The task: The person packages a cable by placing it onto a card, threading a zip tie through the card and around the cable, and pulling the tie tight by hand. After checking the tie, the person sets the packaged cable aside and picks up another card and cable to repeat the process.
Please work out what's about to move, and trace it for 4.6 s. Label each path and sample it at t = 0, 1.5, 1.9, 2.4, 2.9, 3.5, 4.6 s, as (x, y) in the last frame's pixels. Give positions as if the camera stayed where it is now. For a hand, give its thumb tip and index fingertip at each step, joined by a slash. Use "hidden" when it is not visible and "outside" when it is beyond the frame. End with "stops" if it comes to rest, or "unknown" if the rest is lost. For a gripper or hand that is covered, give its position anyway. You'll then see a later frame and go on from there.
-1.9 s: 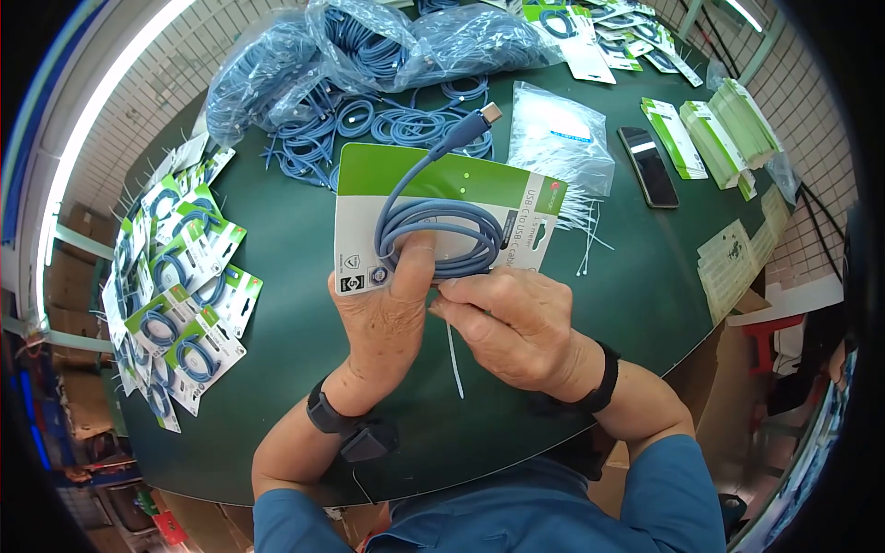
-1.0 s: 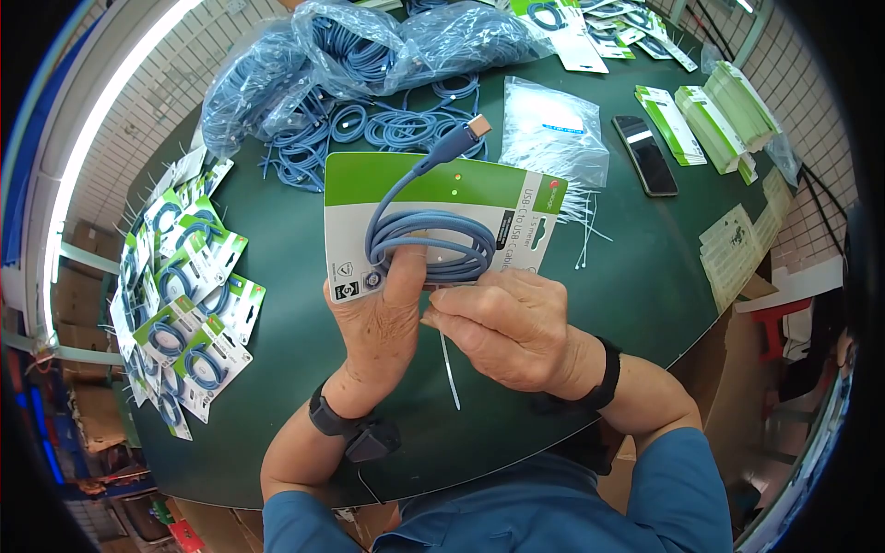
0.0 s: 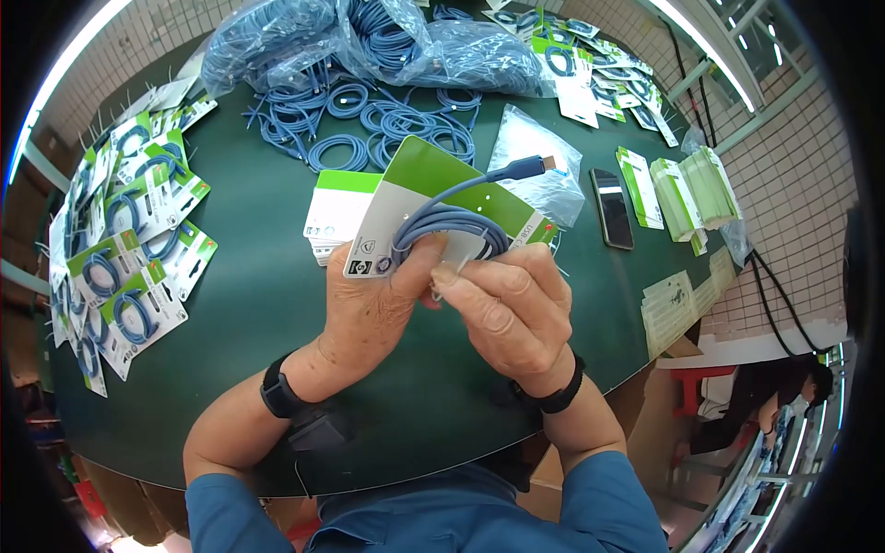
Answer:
green and white packaging card: (449, 216) (445, 225) (444, 228) (458, 228) (484, 280) (455, 331) (433, 250)
coiled blue USB cable: (449, 232) (455, 240) (453, 238) (449, 249) (469, 294) (457, 363) (410, 258)
white zip tie: (449, 276) (441, 305) (440, 304) (446, 293) (448, 331) (470, 281) (415, 286)
left hand: (439, 245)/(436, 235) (443, 250)/(445, 247) (450, 261)/(452, 246) (440, 247)/(440, 226) (460, 287)/(453, 257) (456, 335)/(457, 313) (368, 268)/(332, 198)
right hand: (455, 289)/(443, 275) (457, 288)/(447, 288) (452, 287)/(440, 279) (563, 202)/(565, 186) (501, 275)/(477, 256) (480, 248)/(479, 257) (482, 258)/(486, 231)

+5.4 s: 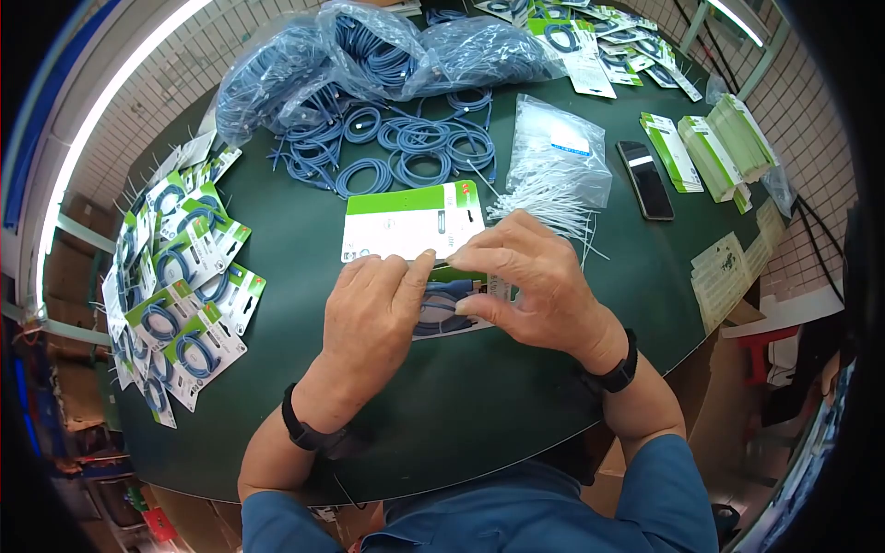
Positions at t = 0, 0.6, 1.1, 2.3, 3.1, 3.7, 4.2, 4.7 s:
green and white packaging card: (442, 296) (443, 292) (441, 285) (439, 282) (464, 297) (474, 299) (487, 310) (535, 306)
coiled blue USB cable: (437, 307) (437, 307) (442, 299) (439, 295) (459, 306) (465, 309) (472, 323) (528, 314)
white zip tie: (440, 328) (438, 274) (439, 270) (440, 262) (456, 272) (463, 275) (480, 285) (526, 282)
left hand: (412, 292)/(426, 252) (425, 320)/(431, 289) (422, 307)/(427, 294) (423, 307)/(428, 290) (432, 315)/(435, 305) (433, 317)/(441, 308) (439, 323)/(445, 322) (498, 320)/(509, 310)
right hand: (466, 296)/(462, 258) (458, 297)/(466, 281) (463, 294)/(469, 282) (455, 296)/(455, 282) (546, 223)/(549, 216) (546, 217)/(548, 217) (560, 213)/(567, 219) (559, 199)/(563, 199)

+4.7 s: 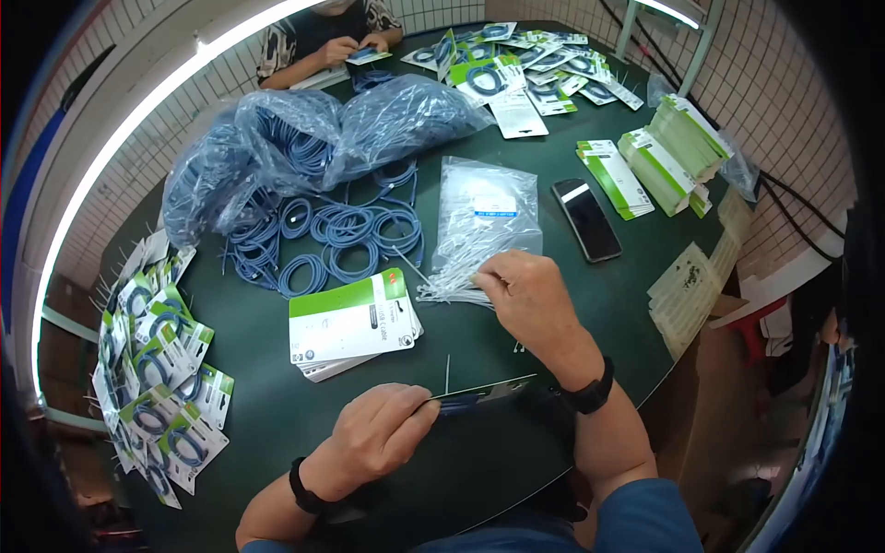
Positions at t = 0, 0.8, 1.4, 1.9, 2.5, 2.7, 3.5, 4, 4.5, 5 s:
green and white packaging card: (459, 397) (458, 397) (469, 398) (448, 415) (439, 411) (433, 408) (425, 399) stops
coiled blue USB cable: (454, 405) (450, 407) (459, 411) (442, 426) (435, 422) (429, 418) (422, 408) stops
white zip tie: (448, 375) (455, 370) (467, 375) (432, 391) (420, 388) (414, 387) (406, 380) (410, 384) (408, 388) (412, 392)
white zip tie: hidden (450, 260) (449, 268) (449, 331) (431, 336) (436, 329) (426, 348) (414, 349) (412, 353) (409, 357)
left hand: (427, 412)/(431, 406) (417, 411)/(422, 408) (425, 412)/(435, 411) (413, 432)/(416, 423) (408, 429)/(408, 422) (404, 427)/(403, 420) (397, 419)/(396, 412) stops
right hand: (480, 278)/(484, 277) (473, 276)/(481, 276) (478, 276)/(483, 277) (437, 316)/(440, 324) (420, 331)/(425, 342) (426, 322)/(429, 331) (419, 333)/(419, 333) (408, 343)/(410, 340) (404, 355)/(409, 353) (403, 368)/(409, 365)

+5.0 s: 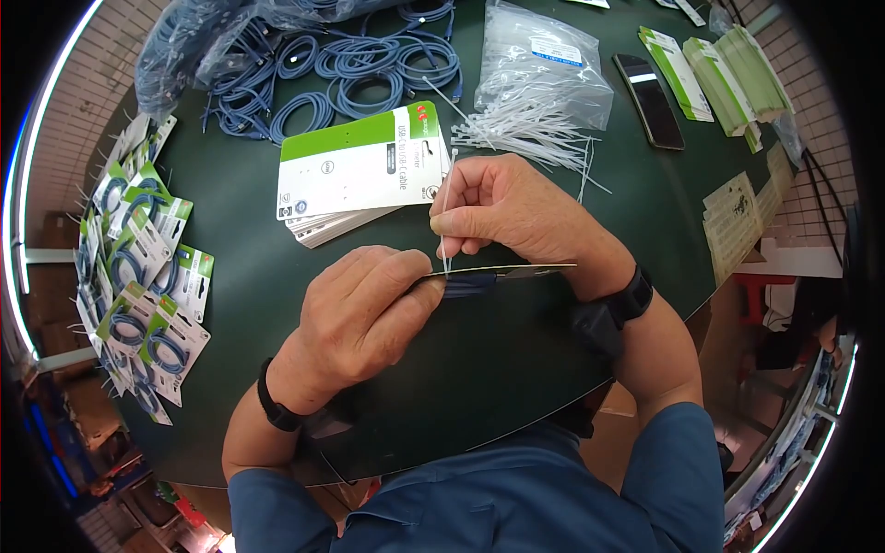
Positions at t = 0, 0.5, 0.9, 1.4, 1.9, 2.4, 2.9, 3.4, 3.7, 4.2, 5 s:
green and white packaging card: (473, 272) (473, 273) (476, 280) (477, 286) (478, 285) (479, 287) (485, 293) (484, 298) (475, 291) (450, 298) (441, 297)
coiled blue USB cable: (467, 285) (468, 288) (468, 295) (468, 300) (472, 299) (473, 301) (479, 307) (478, 312) (457, 306) (445, 305) (439, 300)
white zip tie: (449, 260) hidden hidden hidden hidden hidden hidden hidden (455, 256) (454, 329) (453, 325)
white zip tie: (445, 210) (449, 249) (454, 291) (449, 313) (450, 323) (458, 328) (469, 341) (472, 350) (462, 281) (446, 248) (443, 239)
left hand: (425, 300)/(431, 281) (429, 295)/(430, 289) (430, 301)/(434, 292) (427, 303)/(432, 299) (429, 303)/(436, 300) (433, 308)/(439, 303) (440, 318)/(445, 312) (436, 316)/(446, 308) (426, 301)/(428, 292) (422, 288)/(421, 269) (419, 280)/(419, 263)
right hand: (436, 226)/(443, 223) (440, 236)/(437, 237) (442, 240)/(431, 249) (446, 269)/(444, 269) (446, 267)/(445, 262) (444, 265)/(441, 263) (445, 274)/(441, 272) (445, 282)/(442, 277) (480, 208)/(465, 202) (449, 275)/(441, 244) (446, 256)/(440, 241)

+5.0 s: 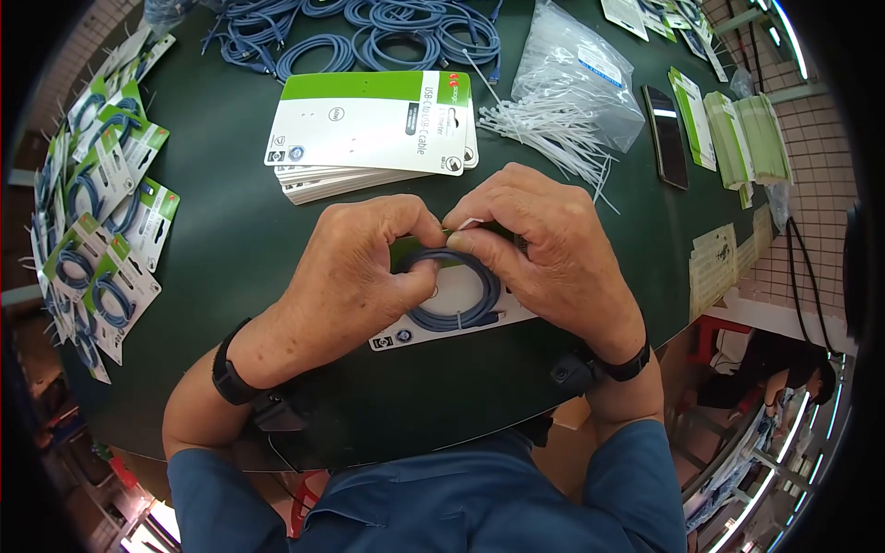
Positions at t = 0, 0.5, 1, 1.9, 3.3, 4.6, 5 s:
green and white packaging card: (451, 288) (454, 301) (452, 303) (445, 299) hidden (433, 288) (432, 289)
white zip tie: (459, 321) (465, 330) (464, 336) (452, 335) hidden (439, 330) (439, 330)
white zip tie: (467, 224) (443, 234) (442, 231) (468, 276) (450, 243) (447, 256) (451, 256)
right hand: (465, 243)/(466, 225) (464, 226)/(465, 221) (462, 224)/(462, 219) (463, 262)/(436, 245) (467, 269)/(461, 270) (464, 272)/(465, 266) (464, 269)/(459, 262)

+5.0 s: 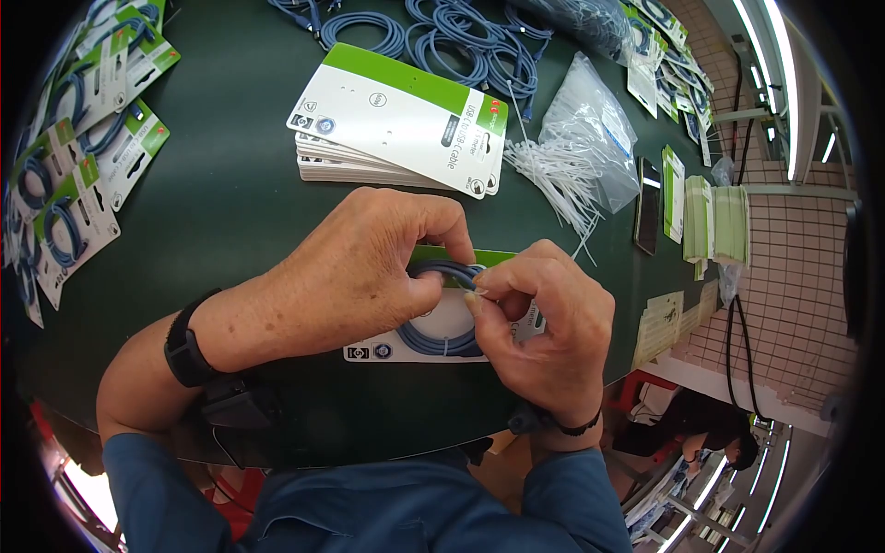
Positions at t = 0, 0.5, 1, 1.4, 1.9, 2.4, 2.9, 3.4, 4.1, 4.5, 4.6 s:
green and white packaging card: (445, 304) (456, 306) (453, 308) (450, 281) (503, 311) (519, 401) (511, 454) (529, 489) (491, 353) (492, 347) (493, 341)
coiled blue USB cable: (444, 307) (441, 308) (438, 312) (405, 314) (477, 327) (485, 429) (481, 479) (514, 505) (471, 357) (476, 353) (476, 346)
white zip tie: (445, 346) hidden hidden hidden hidden hidden hidden hidden (489, 296) (480, 292) (480, 286)
white zip tie: (477, 278) (468, 275) (477, 272) (505, 273) (543, 275) (578, 389) (551, 445) (523, 380) (483, 295) (469, 290) (468, 284)
left hand: (425, 278)/(449, 262) (437, 279)/(449, 261) (440, 281)/(446, 258) (424, 260)/(431, 235) (507, 295)/(509, 255) (536, 415)/(538, 389) (509, 474)/(540, 459) (504, 510)/(570, 513) (428, 336)/(498, 339) (436, 354)/(487, 340) (438, 343)/(480, 337)
right hand: (481, 291)/(491, 285) (472, 309)/(461, 301) (467, 317)/(464, 300) (457, 309)/(477, 298) (587, 236)/(597, 218) (556, 407)/(572, 366) (541, 440)/(563, 420) (564, 445)/(573, 433) (501, 272)/(505, 269) (490, 259)/(495, 263) (488, 255)/(493, 259)

